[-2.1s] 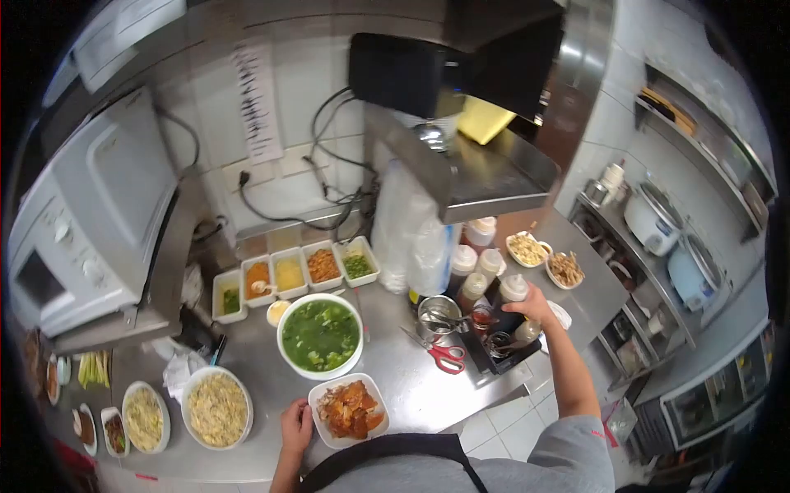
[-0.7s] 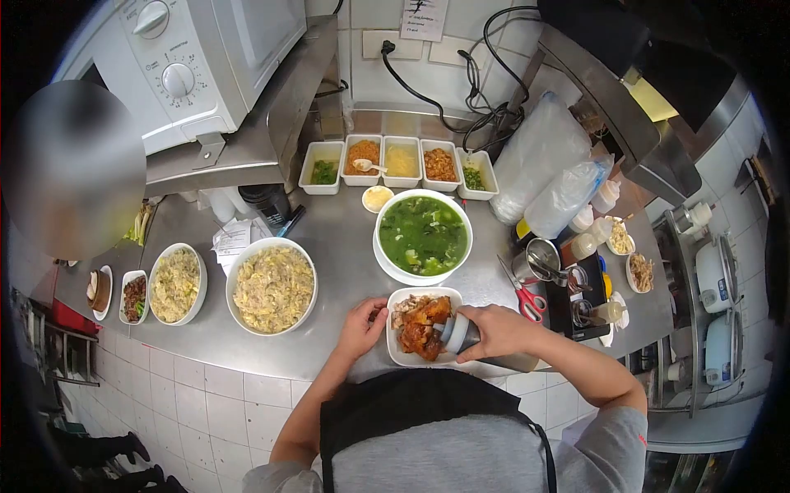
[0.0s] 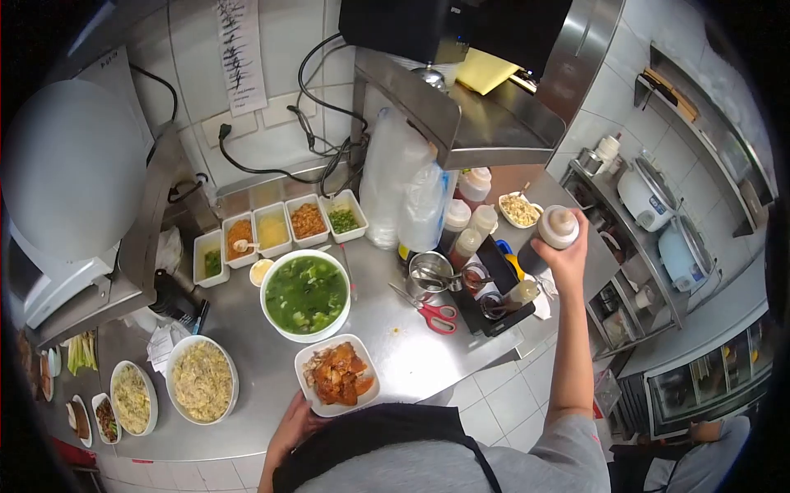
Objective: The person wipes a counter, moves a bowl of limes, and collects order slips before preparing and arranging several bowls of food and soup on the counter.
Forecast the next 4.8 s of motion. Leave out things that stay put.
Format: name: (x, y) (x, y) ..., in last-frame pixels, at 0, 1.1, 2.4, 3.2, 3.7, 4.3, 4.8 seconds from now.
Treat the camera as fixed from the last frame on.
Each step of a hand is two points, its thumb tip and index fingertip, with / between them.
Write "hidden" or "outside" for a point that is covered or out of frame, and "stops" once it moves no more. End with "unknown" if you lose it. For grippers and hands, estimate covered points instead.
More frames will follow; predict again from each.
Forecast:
dark sauce squeeze bottle: (548, 242) (495, 248) stops
square white bowl of glazed chicken: (337, 375) (349, 383) (595, 290) (591, 259) stops
square white plate of pale fried meat: (555, 232) (555, 232) (555, 232) (556, 235) (539, 238) (525, 214) (524, 212)
left hand: (309, 400)/(310, 388) (350, 392)/(347, 358) unknown
right hand: (534, 245)/(563, 213) (459, 306)/(460, 296) (610, 299)/(602, 294) (561, 248)/(561, 245) (544, 256)/(546, 249) (528, 227)/(532, 221) (574, 231)/(559, 226)

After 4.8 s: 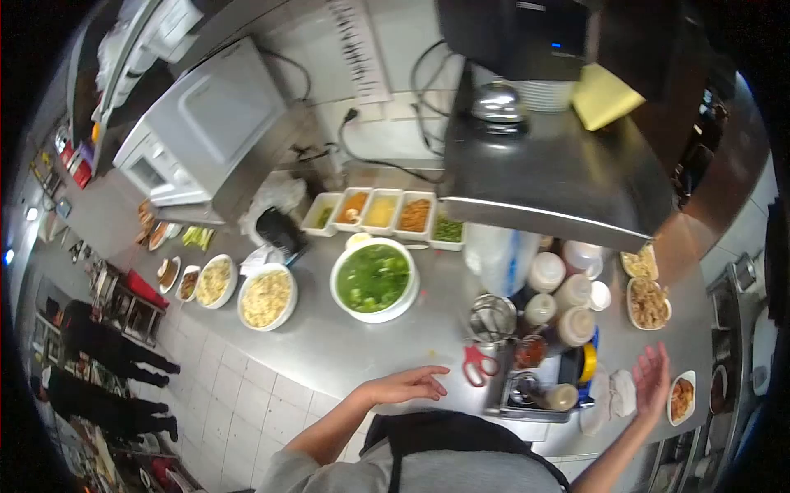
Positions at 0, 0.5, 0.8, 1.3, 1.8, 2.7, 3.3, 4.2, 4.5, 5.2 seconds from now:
large white bowl of green soup: (373, 279) (373, 279) (374, 279) (370, 288) (368, 339) outside outside (726, 354) (715, 344) (700, 349)
left hand: (432, 391)/(448, 372) (326, 290)/(335, 288) (341, 256)/(356, 258) (345, 267)/(359, 271) (339, 306)/(354, 309) (444, 480)/(462, 481) (603, 478)/(602, 467) (718, 322)/(719, 326) (705, 319)/(703, 319) (677, 373)/(670, 375)
right hand: (668, 359)/(660, 343) (409, 332)/(399, 329) (420, 284)/(410, 280) (414, 285)/(399, 281) (418, 347)/(415, 333) outside outside unknown

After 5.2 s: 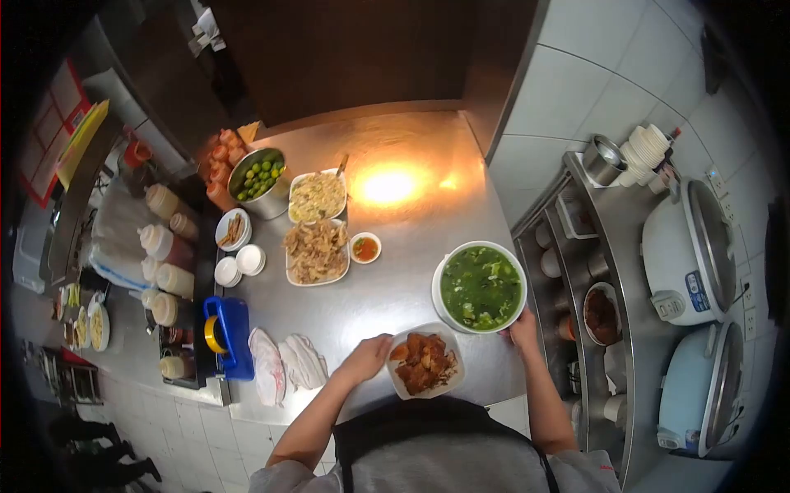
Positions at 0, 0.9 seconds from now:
square white bowl of glazed chicken: (425, 362) (396, 309)
left hand: (388, 338)/(389, 338) (368, 286)/(366, 284)

